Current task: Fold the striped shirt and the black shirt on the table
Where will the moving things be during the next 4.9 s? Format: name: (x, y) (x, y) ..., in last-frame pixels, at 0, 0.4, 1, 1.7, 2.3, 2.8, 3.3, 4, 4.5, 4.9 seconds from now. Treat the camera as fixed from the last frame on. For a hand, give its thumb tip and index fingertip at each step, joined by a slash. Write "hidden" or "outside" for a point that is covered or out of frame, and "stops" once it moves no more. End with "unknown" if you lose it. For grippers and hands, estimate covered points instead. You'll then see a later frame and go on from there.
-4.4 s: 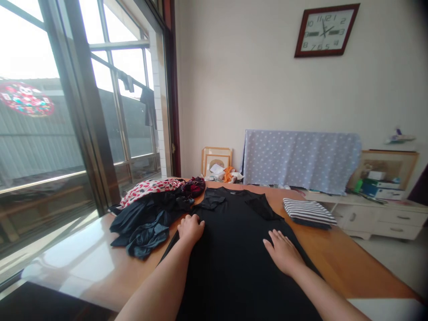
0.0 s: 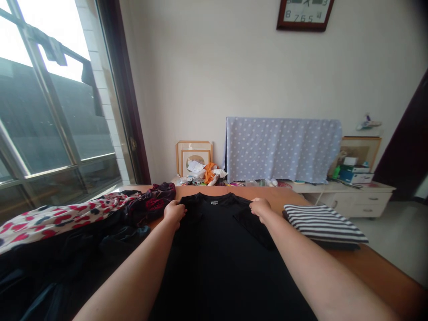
black T-shirt: (221, 263) (229, 309) outside outside outside outside outside outside outside outside
left hand: (187, 208)/(185, 204) (167, 242)/(168, 235) unknown
right hand: (247, 206)/(249, 206) (273, 236)/(270, 230) outside outside unknown

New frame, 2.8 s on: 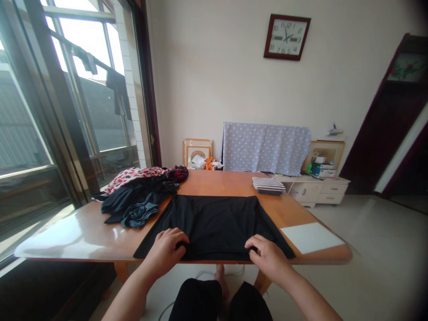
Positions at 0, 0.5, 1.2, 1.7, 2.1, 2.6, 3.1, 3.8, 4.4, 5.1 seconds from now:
left hand: (181, 248)/(189, 246) (169, 225)/(170, 224) (170, 224)/(165, 229) (163, 226)/(158, 227) (174, 222)/(172, 217) (190, 236)/(182, 222) (193, 226)/(186, 218) (198, 212)/(192, 206) (195, 206)/(190, 201) (195, 208)/(188, 200)
right hand: (255, 252)/(247, 250) (258, 235)/(255, 234) (274, 229)/(275, 235) (276, 232)/(279, 241) (268, 221)/(268, 222) (249, 237)/(256, 224) (245, 230)/(252, 219) (242, 223)/(247, 215) (242, 214)/(248, 209) (243, 202)/(250, 197)

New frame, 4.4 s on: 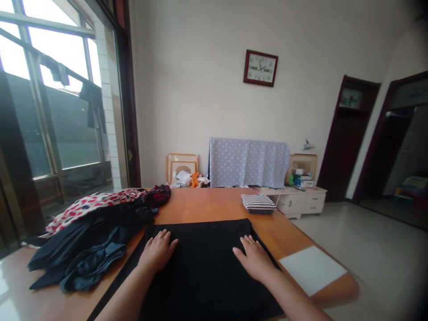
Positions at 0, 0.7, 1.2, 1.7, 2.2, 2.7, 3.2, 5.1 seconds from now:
left hand: (177, 241)/(171, 233) (177, 243)/(169, 231) (178, 242)/(170, 232) (171, 235)/(167, 229) (152, 224)/(149, 230) (146, 224)/(145, 225) (168, 232)/(159, 227) (212, 258)/(212, 254)
right hand: (235, 248)/(241, 237) (235, 230)/(241, 221) (235, 230)/(242, 222) stops

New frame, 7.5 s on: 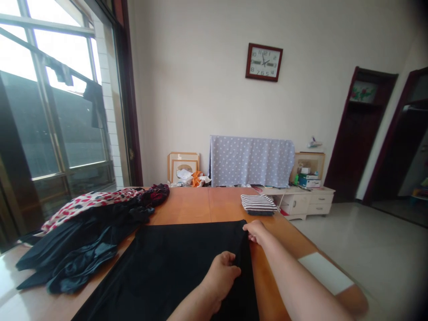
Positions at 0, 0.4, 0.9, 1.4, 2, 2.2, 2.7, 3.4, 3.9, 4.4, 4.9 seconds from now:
black T-shirt: (184, 266) (172, 281) (137, 303) (133, 295) (149, 290) (150, 285) (205, 247) (204, 246) (205, 244) (206, 244) (207, 241)
left hand: (243, 274)/(241, 263) (207, 275)/(207, 259) (116, 301)/(127, 278) (89, 317)/(97, 297) (102, 296)/(104, 285) (104, 294)/(111, 278) (173, 248)/(175, 241) (183, 238)/(179, 242) (179, 243)/(177, 241) (178, 220)/(176, 223) (194, 210)/(189, 208)
right hand: (241, 228)/(246, 226) (222, 214)/(222, 216) unknown

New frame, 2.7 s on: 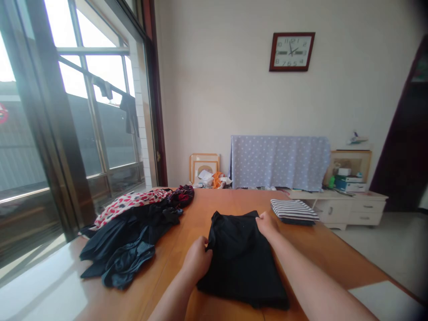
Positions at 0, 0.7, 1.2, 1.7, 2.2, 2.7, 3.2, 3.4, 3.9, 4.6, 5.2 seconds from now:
left hand: (207, 253)/(207, 245) (216, 244)/(212, 247) (212, 249)/(209, 246) (209, 224)/(207, 227) (223, 213)/(217, 211) (217, 213)/(215, 210) (221, 216)/(221, 214) stops
right hand: (257, 218)/(259, 219) (251, 245)/(253, 249) (257, 289)/(254, 286) (256, 288)/(247, 280) (256, 282)/(243, 271) (255, 277)/(241, 267) (256, 249)/(248, 250) (263, 224)/(261, 229) (267, 217)/(267, 219) (255, 220)/(253, 218) (256, 214)/(257, 217)

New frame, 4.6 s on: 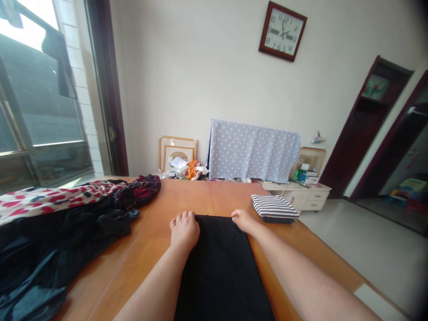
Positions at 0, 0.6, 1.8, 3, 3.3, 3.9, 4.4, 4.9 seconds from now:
left hand: (193, 222)/(195, 219) (195, 222)/(196, 219) (207, 223)/(203, 218) unknown
right hand: (236, 221)/(232, 218) (237, 215)/(237, 218) (236, 227)/(234, 220) (246, 220)/(245, 223) unknown

